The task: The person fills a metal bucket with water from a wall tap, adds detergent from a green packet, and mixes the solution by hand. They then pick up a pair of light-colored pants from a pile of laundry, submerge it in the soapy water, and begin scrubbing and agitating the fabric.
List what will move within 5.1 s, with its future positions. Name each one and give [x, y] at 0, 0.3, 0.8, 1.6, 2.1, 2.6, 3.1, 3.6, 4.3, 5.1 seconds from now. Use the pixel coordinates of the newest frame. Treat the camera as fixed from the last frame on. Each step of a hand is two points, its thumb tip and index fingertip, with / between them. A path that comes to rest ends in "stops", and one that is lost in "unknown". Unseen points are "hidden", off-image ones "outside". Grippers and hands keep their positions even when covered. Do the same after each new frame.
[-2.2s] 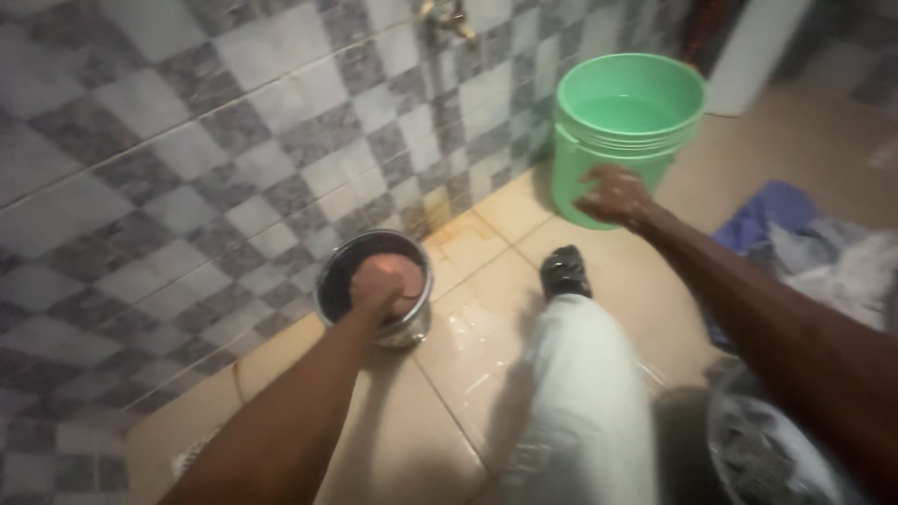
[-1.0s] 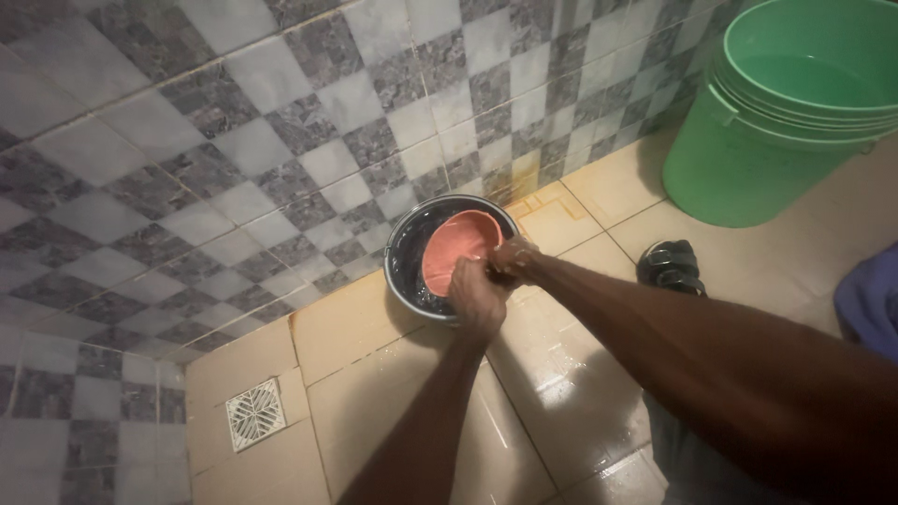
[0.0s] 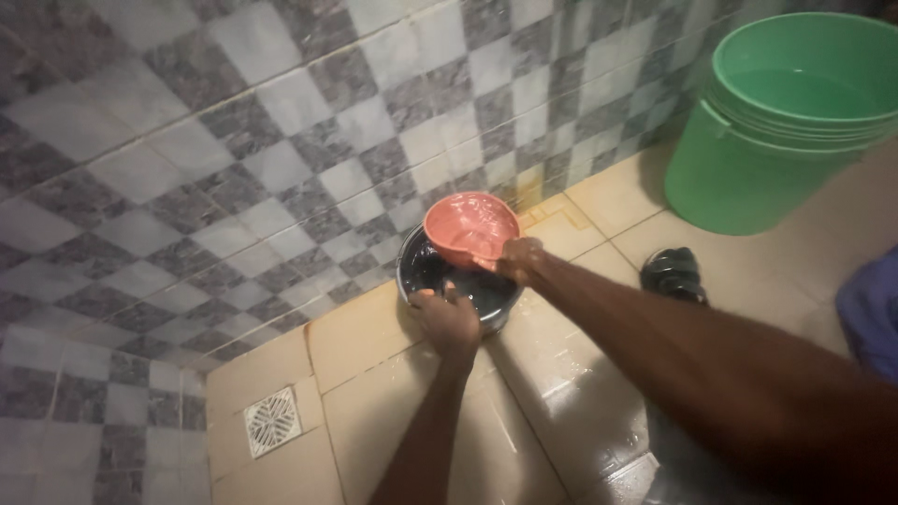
red plastic bowl: [471, 230] [532, 162] [768, 191] outside outside outside [645, 172] [487, 263] [670, 318] [670, 318]
left hand: [454, 288]/[426, 295] [483, 277]/[457, 280] [671, 185]/[645, 189] outside outside outside [592, 183]/[603, 180] [538, 221]/[537, 221] outside outside
right hand: [480, 263]/[489, 265] [534, 201]/[561, 202] [745, 230]/[749, 204] outside outside outside [700, 244]/[701, 191] outside/[879, 294] outside/[825, 503] outside

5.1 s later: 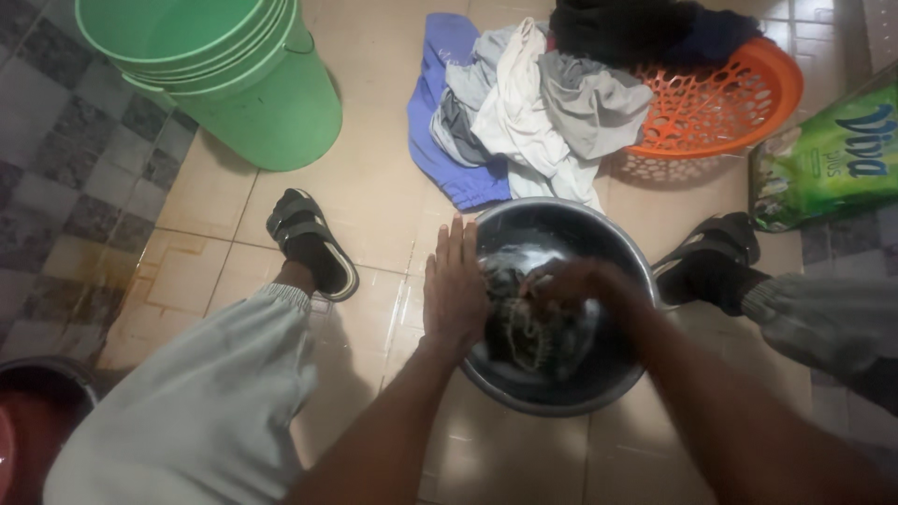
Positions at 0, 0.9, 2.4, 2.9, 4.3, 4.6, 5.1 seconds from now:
olive-green drawstring pants: [536, 323] [530, 286] [527, 301] [535, 318] [530, 309] [519, 310] [526, 315]
left hand: [480, 274]/[470, 224] [517, 271]/[524, 288] [512, 212]/[533, 229] [521, 255]/[540, 269] [511, 189]/[508, 224] [438, 120]/[463, 162] [510, 286]/[496, 278]
right hand: [516, 298]/[518, 296] [532, 260]/[564, 254] [556, 232]/[567, 252] [537, 232]/[556, 255] [599, 311]/[593, 208] [563, 272]/[557, 253] [532, 270]/[554, 283]

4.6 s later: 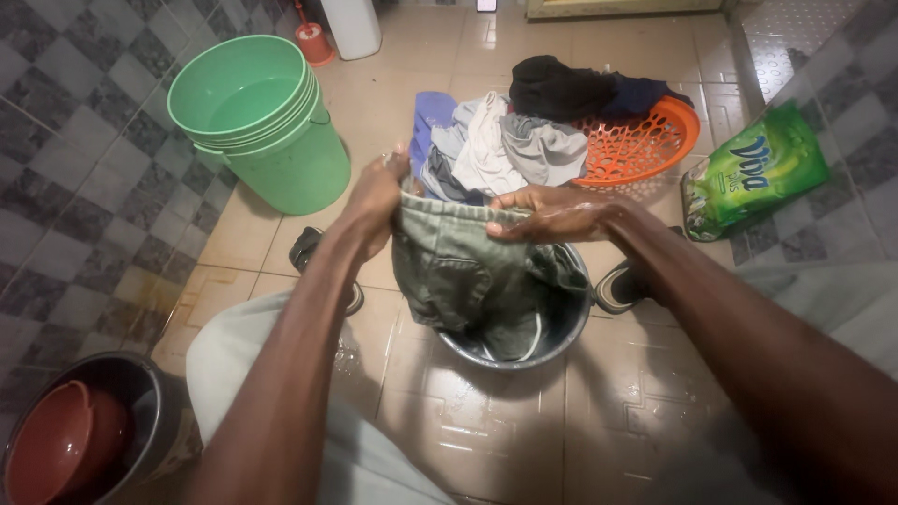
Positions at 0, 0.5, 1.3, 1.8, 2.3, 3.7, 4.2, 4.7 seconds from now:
olive-green drawstring pants: [474, 274] [499, 310] [504, 371] [496, 321] [511, 373] [491, 304] [504, 356] [505, 365]
left hand: [414, 151]/[432, 178] [484, 286]/[473, 282] [488, 335]/[480, 339] [470, 293]/[469, 303] [496, 313]/[485, 319] [474, 229]/[491, 241] [481, 296]/[465, 302] [492, 324]/[490, 336]
right hand: [494, 237]/[497, 234] [500, 272]/[519, 283] [496, 349]/[510, 354] [507, 273]/[516, 282] [505, 344]/[514, 348] [506, 261]/[509, 249] [502, 312]/[510, 315] [501, 311]/[509, 317]

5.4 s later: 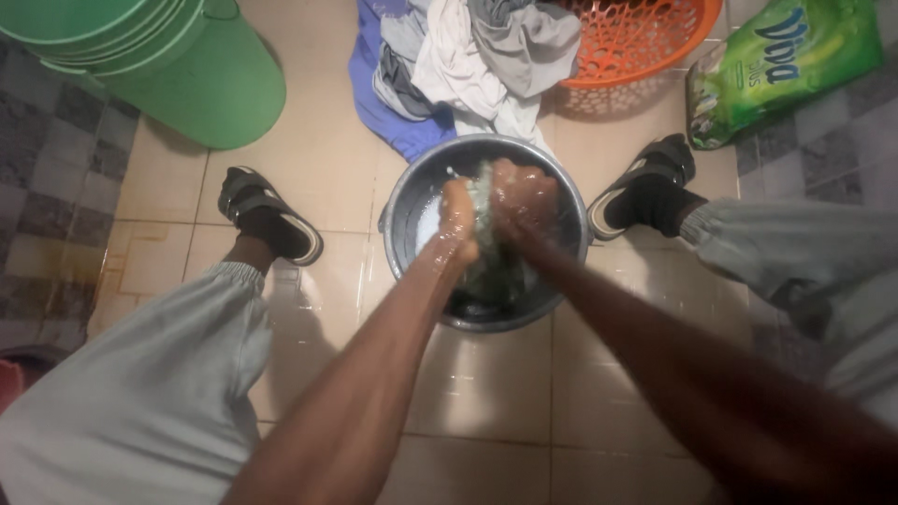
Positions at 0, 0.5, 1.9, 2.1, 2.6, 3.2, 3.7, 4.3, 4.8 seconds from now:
olive-green drawstring pants: [488, 245] [493, 254] [495, 258] [498, 263] [500, 263] [521, 257] [519, 247] [506, 251] [483, 242]
left hand: [466, 180]/[486, 184] [472, 174]/[496, 183] [477, 172]/[507, 187] [474, 159]/[506, 171] [476, 171]/[504, 181] [495, 182]/[520, 189] [493, 186]/[520, 193] [488, 186]/[519, 189] [479, 178]/[501, 187]
right hand: [474, 194]/[483, 182] [495, 194]/[510, 192] [504, 189]/[500, 183] [490, 198]/[501, 185] [511, 200]/[526, 192] [535, 196]/[546, 197] [537, 191]/[545, 193] [522, 197]/[528, 201] [495, 197]/[500, 202]

